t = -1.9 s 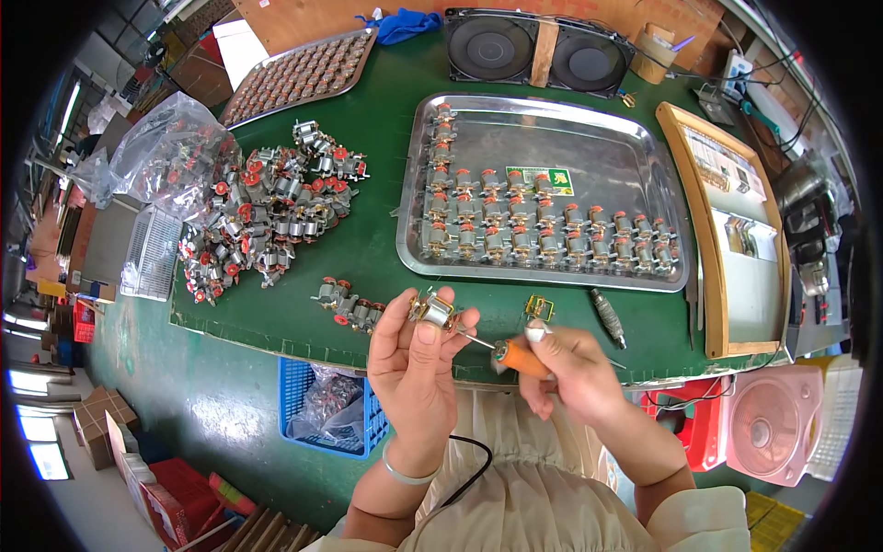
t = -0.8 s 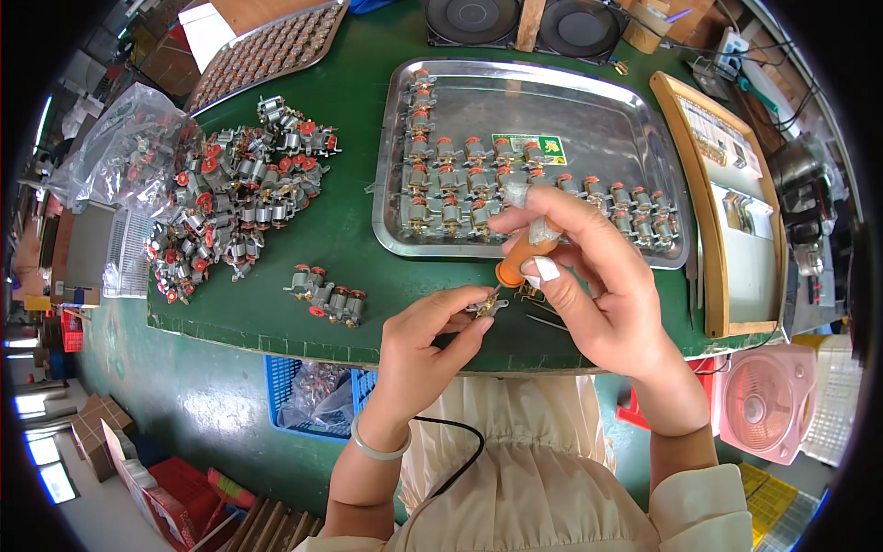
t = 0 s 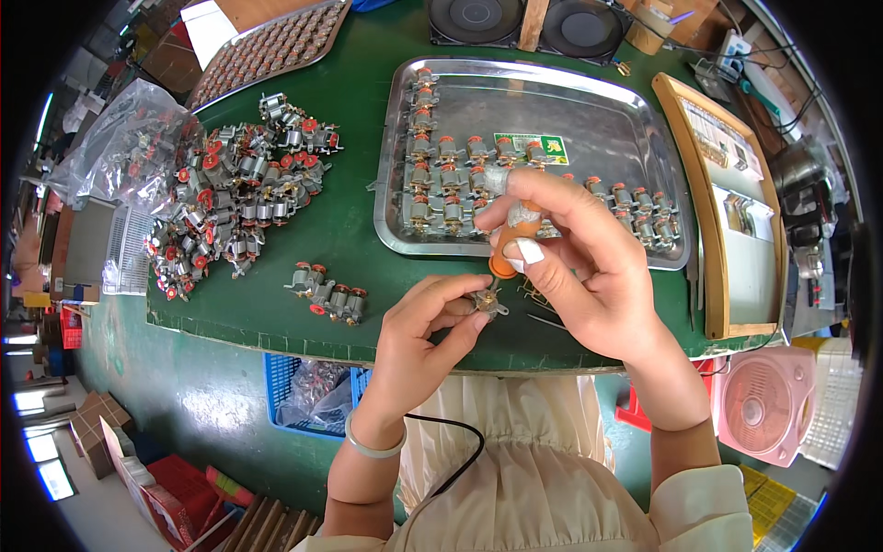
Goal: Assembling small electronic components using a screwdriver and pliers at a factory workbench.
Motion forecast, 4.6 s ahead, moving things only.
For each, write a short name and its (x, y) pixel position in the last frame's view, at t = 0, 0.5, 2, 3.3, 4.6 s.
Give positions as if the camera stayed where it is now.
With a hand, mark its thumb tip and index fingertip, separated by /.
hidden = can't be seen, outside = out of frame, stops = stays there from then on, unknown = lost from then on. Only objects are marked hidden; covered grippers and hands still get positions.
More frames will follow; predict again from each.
small metal motor with red wheel: (486, 302) (468, 303) stops
orange-handled screwdriver: (515, 241) (506, 237) (491, 235) (492, 245) (487, 237)
left hand: (479, 316)/(481, 283) (468, 318)/(465, 285) (472, 314)/(465, 281) stops
right hand: (521, 256)/(509, 176) (511, 248)/(504, 171) (495, 237)/(490, 176) (499, 250)/(485, 176) (499, 209)/(483, 150)

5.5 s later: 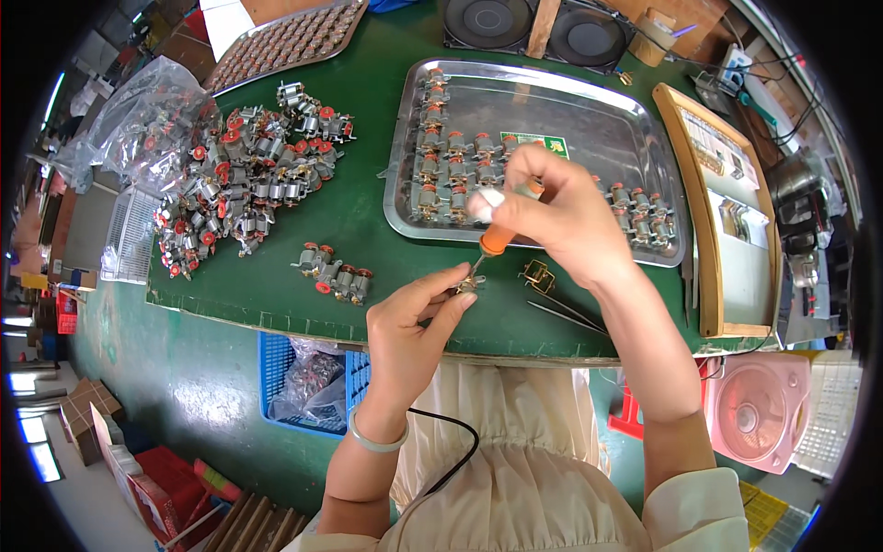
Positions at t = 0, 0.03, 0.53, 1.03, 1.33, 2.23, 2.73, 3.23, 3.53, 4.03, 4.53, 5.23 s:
small metal motor with red wheel: (466, 286) (468, 285) (471, 280) (515, 302) (516, 298) (472, 296) (471, 297) (470, 297) (468, 295) (473, 290) (498, 230) (826, 221)
orange-handled screwdriver: (502, 232) (504, 231) (581, 268) (602, 290) (613, 290) (535, 247) (516, 240) (514, 232) (509, 231) (524, 231) (657, 162) hidden
left hand: (466, 298)/(461, 267) (466, 298)/(462, 267) (456, 288)/(465, 252) (484, 289)/(508, 264) (480, 289)/(508, 261) (471, 308)/(473, 277) (468, 311)/(469, 278) (464, 311)/(467, 278) (463, 310)/(466, 278) (470, 307)/(469, 276) (491, 247)/(496, 211) (817, 144)/(799, 160)
right hand: (481, 202)/(514, 204) (473, 199)/(520, 208) (548, 275)/(550, 260) (555, 283)/(548, 269) (572, 283)/(561, 271) (533, 277)/(544, 194) (524, 264)/(525, 181) (525, 253)/(520, 175) (524, 251)/(511, 177) (494, 248)/(533, 218) (611, 187)/(620, 158) (849, 276)/(810, 222)

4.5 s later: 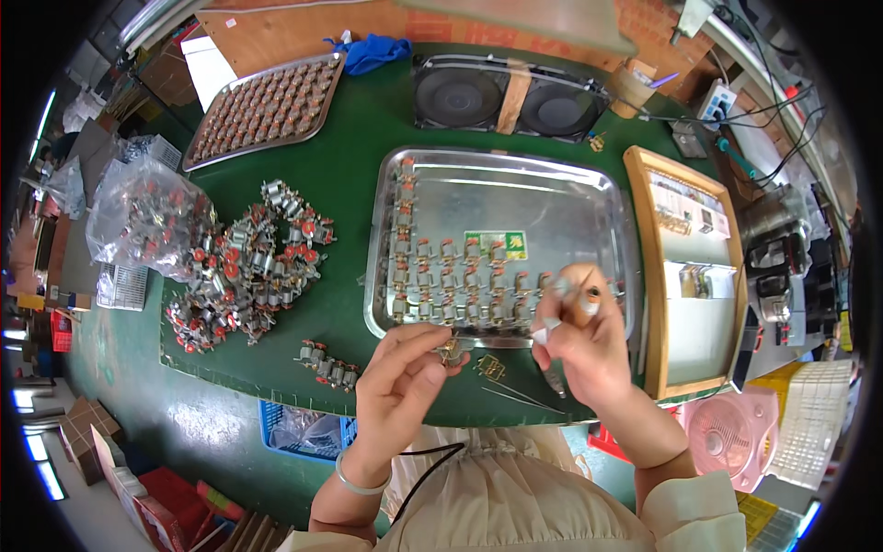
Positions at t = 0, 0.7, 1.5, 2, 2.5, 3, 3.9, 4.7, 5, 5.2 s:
small metal motor with red wheel: (450, 353) (635, 469) (675, 443) (686, 387) (709, 354) (646, 361) (574, 347) (564, 318) (550, 331) (545, 321)
orange-handled screwdriver: (586, 301) (719, 459) (718, 445) (724, 376) (735, 382) (694, 372) (637, 362) hidden hidden hidden
left hand: (444, 367)/(449, 338) (599, 473)/(621, 439) (671, 473)/(665, 456) (687, 408)/(685, 385) (708, 369)/(695, 348) (639, 376)/(623, 350) (580, 362)/(569, 339) (517, 338)/(533, 323) (493, 351)/(519, 328) (489, 337)/(521, 304)
right hand: (538, 330)/(554, 295) (668, 487)/(651, 441) (675, 461)/(682, 430) (700, 400)/(677, 372) (712, 387)/(714, 349) (670, 395)/(643, 359) (603, 383)/(593, 340) (548, 384)/(556, 371) (556, 378)/(560, 361) (564, 377)/(568, 360)

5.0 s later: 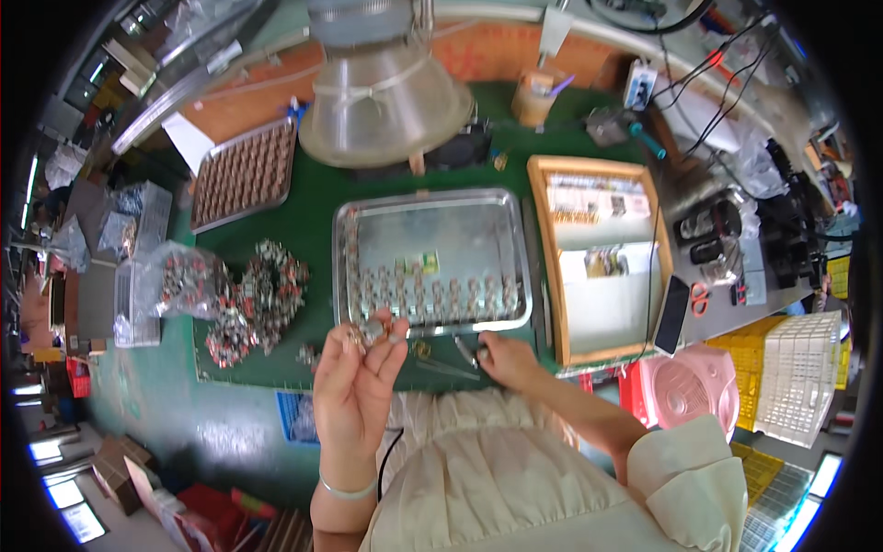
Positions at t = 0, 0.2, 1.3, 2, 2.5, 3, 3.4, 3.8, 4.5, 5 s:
small metal motor with red wheel: (370, 333) (364, 330) (421, 348) (415, 351) (390, 352) (401, 352) (403, 358) (401, 361) (382, 339) (383, 331)
orange-handled screwdriver: hidden hidden (514, 382) (498, 387) (498, 369) (500, 344) (469, 379) (472, 372) (502, 341) (525, 383)
metal tweezers: (447, 368) (447, 368) (471, 363) (452, 372) (466, 365) (455, 333) (468, 344) (479, 354) (495, 368) (495, 368)
gray tape-wrapped tool: (466, 353) (466, 353) (466, 353) (466, 353) (466, 353) (466, 353) (466, 353) (466, 352) (466, 351) (445, 351)
left hand: (346, 342)/(355, 333) (341, 337)/(352, 324) (403, 360)/(403, 347) (424, 378)/(397, 359) (409, 376)/(370, 359) (413, 377)/(375, 364) (422, 384)/(379, 368) (413, 388)/(377, 373) (400, 357)/(374, 355) (404, 348)/(381, 345)
right hand: (481, 355)/(484, 341) (485, 354)/(487, 340) (491, 384)/(480, 349) (479, 391)/(465, 370) (482, 372)/(474, 359) (464, 355)/(466, 328) (439, 377)/(435, 358) (439, 376)/(434, 356) (484, 355)/(483, 337) (488, 367)/(491, 346)

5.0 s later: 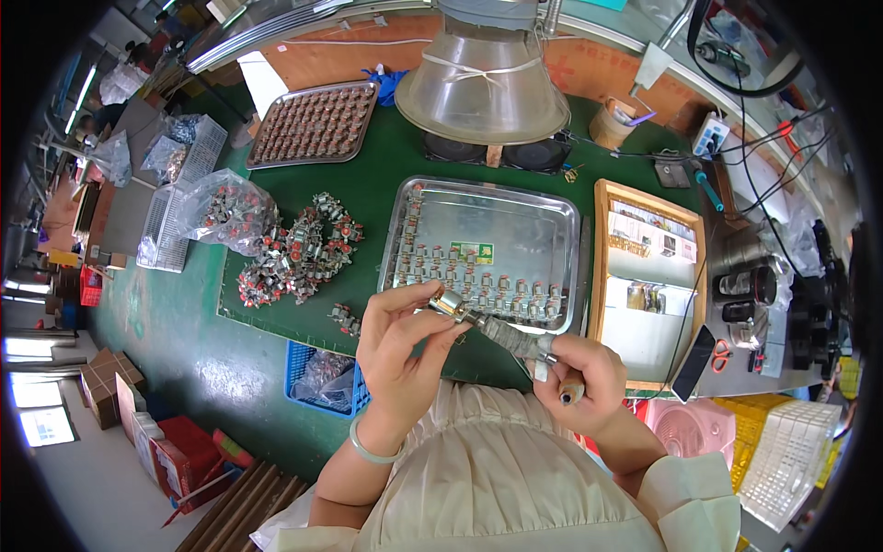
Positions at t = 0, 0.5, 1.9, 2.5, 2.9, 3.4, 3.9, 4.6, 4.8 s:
small metal motor with red wheel: (448, 304) (435, 300) (477, 336) (477, 340) (482, 343) (497, 318) (493, 257) (480, 264) (480, 264)
orange-handled screwdriver: (571, 386) (563, 346) (544, 351) (543, 354) (546, 357) (520, 321) (505, 265) (514, 267) (459, 322)
gray tape-wrapped tool: (509, 337) (496, 323) (508, 360) stops
left hand: (463, 326)/(446, 317) (445, 315)/(433, 315) (479, 359)/(462, 337) (483, 361)/(462, 338) (486, 363)/(465, 342) (467, 346)/(441, 303) (372, 351)/(363, 338) (367, 358)/(364, 349) (354, 346)/(354, 327)
right hand: (539, 364)/(551, 343) (545, 329)/(538, 330) (511, 355)/(507, 335) (513, 355)/(509, 340) (514, 356)/(512, 344) (512, 320)/(507, 300) (510, 268)/(504, 258) (504, 273)/(503, 256) (447, 327)/(444, 311)

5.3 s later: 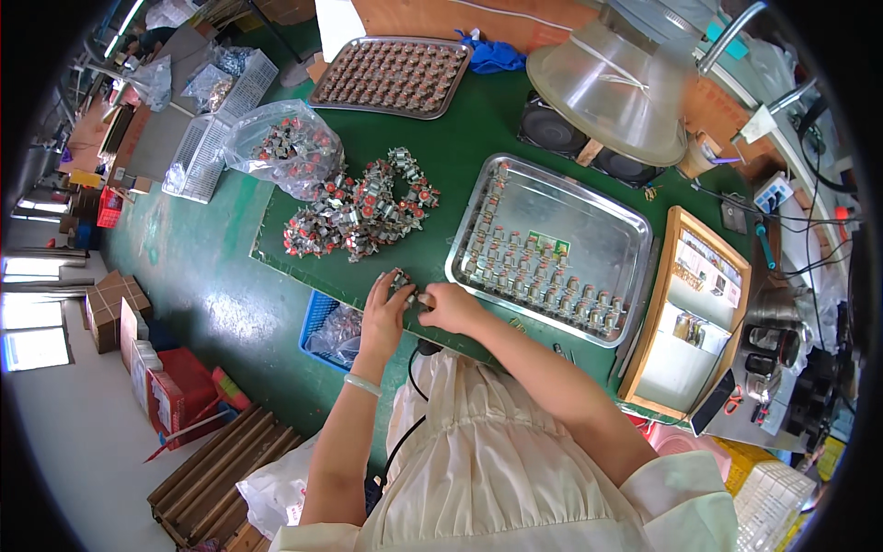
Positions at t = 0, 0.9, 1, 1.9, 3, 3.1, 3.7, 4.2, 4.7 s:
orange-handled screwdriver: (426, 299) (536, 336) (536, 338) hidden hidden hidden hidden hidden hidden
small metal motor with red wheel: (413, 297) (512, 303) (513, 304) (472, 316) (449, 290) (453, 292) (440, 281) stops
small brass bracket: (516, 324) (516, 324) (516, 324) (516, 324) (516, 324) (516, 324) (519, 320) (523, 343) (538, 355)
left hand: (404, 306)/(412, 285) (499, 320)/(502, 295) (501, 320)/(502, 295) (469, 330)/(461, 310) (435, 291)/(438, 281) (438, 290)/(441, 280) (426, 283)/(430, 271) unknown
right hand: (424, 314)/(435, 297) (533, 327)/(529, 304) (534, 327)/(530, 306) (518, 405)/(517, 395) (489, 351)/(486, 325) (489, 350)/(484, 325) (517, 329)/(524, 306) (526, 320)/(535, 309) (544, 342)/(555, 329)

